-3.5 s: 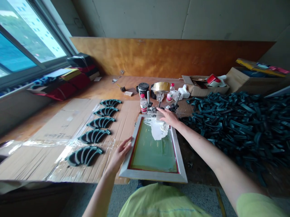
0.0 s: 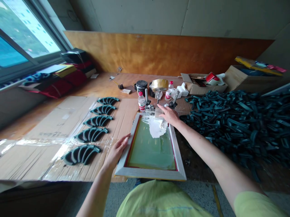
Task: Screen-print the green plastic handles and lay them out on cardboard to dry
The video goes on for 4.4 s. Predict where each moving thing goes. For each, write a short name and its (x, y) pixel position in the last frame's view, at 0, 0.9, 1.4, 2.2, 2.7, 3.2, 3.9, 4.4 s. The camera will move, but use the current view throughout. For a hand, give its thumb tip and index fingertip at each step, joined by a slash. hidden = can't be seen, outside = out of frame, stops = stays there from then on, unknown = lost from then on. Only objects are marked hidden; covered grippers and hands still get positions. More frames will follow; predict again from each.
screen printing frame: (151, 146) (146, 103) (146, 103) (153, 120) (152, 145) (152, 146) (153, 133) (152, 103)
small squeegee: (159, 113) hidden hidden (160, 107) (158, 119) (159, 128) (159, 112) (159, 112)
green plastic handle: hidden (139, 151) (113, 160) (111, 162) stops
left hand: (128, 139)/(130, 136) (140, 150)/(143, 155) (113, 159)/(113, 172) (115, 113)/(125, 118) (132, 145)/(130, 140) (132, 145)/(131, 142) (118, 124)/(127, 125) (142, 134)/(147, 136)
right hand: (161, 114)/(159, 105) (156, 152)/(154, 151) (196, 131)/(193, 129) unknown

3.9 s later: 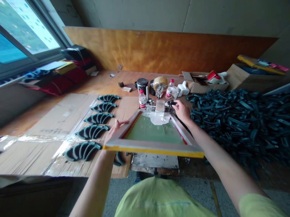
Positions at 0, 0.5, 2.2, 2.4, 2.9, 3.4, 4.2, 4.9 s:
screen printing frame: (154, 131) (153, 101) (153, 143) (153, 143) (152, 143) (152, 143) (162, 101) (162, 101)
small squeegee: (160, 107) (160, 107) (160, 107) (158, 117) (159, 125) (159, 112) hidden hidden
green plastic handle: hidden (155, 130) (105, 162) stops
green plastic handle: hidden hidden hidden hidden hidden hidden (145, 142) (99, 170)
left hand: (119, 121)/(128, 122) (143, 131)/(147, 134) (130, 143)/(129, 137) (133, 144)/(131, 139) (132, 144)/(131, 140) (129, 140)/(129, 135) (146, 141)/(149, 145) (104, 167)/(107, 176)
right hand: (172, 108)/(172, 103) (158, 137)/(158, 137) (169, 116)/(168, 109) (160, 120)/(159, 116) (162, 128)/(161, 129) (160, 114)/(157, 105) (152, 145)/(152, 143) (189, 123)/(190, 120)

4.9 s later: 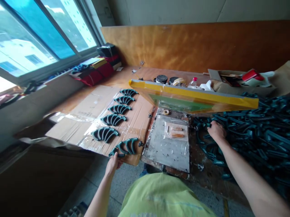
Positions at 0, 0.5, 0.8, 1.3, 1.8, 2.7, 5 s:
screen printing frame: (184, 99) (184, 99) (180, 98) (165, 140) (165, 140) hidden (181, 113)
small squeegee: hidden hidden hidden (175, 112) (178, 127) (180, 101) (180, 101)
green plastic handle: (210, 125) (172, 130) (172, 129) hidden hidden (174, 130) (112, 153)
left hand: (119, 151)/(121, 159) (129, 128)/(128, 133) (136, 89)/(148, 96) (146, 138)/(143, 131) (145, 138)/(145, 134) unknown
right hand: (209, 128)/(210, 125) (177, 132)/(172, 131) (177, 134)/(172, 130) (177, 116)/(176, 109) (179, 131)/(177, 132) (193, 119)/(193, 119) (196, 134)/(200, 130)

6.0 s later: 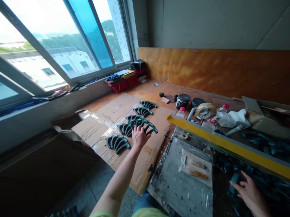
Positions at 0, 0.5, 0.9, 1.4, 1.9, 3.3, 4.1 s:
screen printing frame: (222, 148) (222, 148) (222, 148) (222, 148) (214, 140) (180, 175) (181, 177)
small squeegee: (207, 131) (207, 131) (207, 131) (207, 131) hidden (193, 158) (199, 148)
green plastic handle: (151, 128) (169, 112) (166, 111) (168, 115) stops
green plastic handle: (146, 126) (165, 111) (163, 110) (164, 113) stops
green plastic handle: (142, 124) (162, 110) (160, 109) (161, 112) stops
green plastic handle: (137, 123) (158, 109) (156, 109) (158, 111) stops
green plastic handle: (132, 124) (156, 111) (154, 111) hidden hidden (157, 114) (157, 114)
green plastic handle: hidden hidden hidden (195, 164) (194, 171) hidden hidden
left hand: (150, 134)/(145, 130) (168, 115)/(163, 113) (166, 115)/(162, 111) (153, 138)/(152, 136) (167, 119)/(170, 124) (161, 161)/(160, 154) (162, 161)/(161, 153)

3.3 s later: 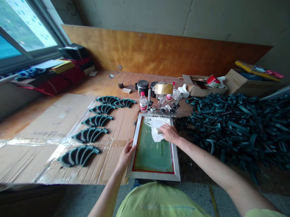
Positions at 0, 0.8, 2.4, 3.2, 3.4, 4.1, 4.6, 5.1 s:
screen printing frame: (155, 148) (154, 148) (154, 105) (157, 141) (155, 147) (154, 147) (156, 147) (164, 106)
small squeegee: (160, 130) (161, 120) hidden (161, 111) (161, 116) (160, 132) (161, 112) hidden
left hand: (135, 146)/(134, 141) (134, 144)/(133, 139) (130, 127)/(130, 132) (125, 130)/(131, 130) (135, 146)/(131, 139) (135, 146)/(133, 141) (127, 134)/(133, 134) (131, 116)/(138, 118)
right hand: (164, 130)/(162, 130) (161, 125)/(157, 117) (164, 133)/(162, 134) (176, 125)/(174, 126) (165, 119)/(164, 111) (164, 133)/(160, 134) (165, 113)/(163, 104) (164, 137)/(165, 135)

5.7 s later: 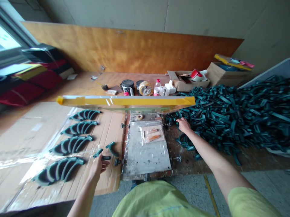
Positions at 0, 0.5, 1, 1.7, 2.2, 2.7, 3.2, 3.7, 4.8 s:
screen printing frame: (129, 105) (129, 105) (137, 145) (141, 149) (141, 149) (139, 110) (129, 104) (129, 104) (141, 142)
small squeegee: hidden hidden (147, 110) (152, 131) (149, 125) hidden hidden hidden (145, 110)
green plastic handle: (177, 123) (154, 131) hidden hidden hidden (150, 134) (129, 153) hidden hidden
left hand: (105, 152)/(108, 160) (106, 127)/(109, 129) (105, 137)/(114, 136) (121, 148)/(120, 143) (120, 148)/(118, 142) (97, 110)/(110, 113) (128, 151)/(133, 154) unknown
right hand: (179, 124)/(175, 123) (160, 131)/(157, 127) (164, 121)/(161, 118) (154, 133)/(152, 136) (149, 129)/(144, 125) (161, 120)/(161, 118) (145, 151)/(142, 150) (180, 134)/(177, 133) unknown

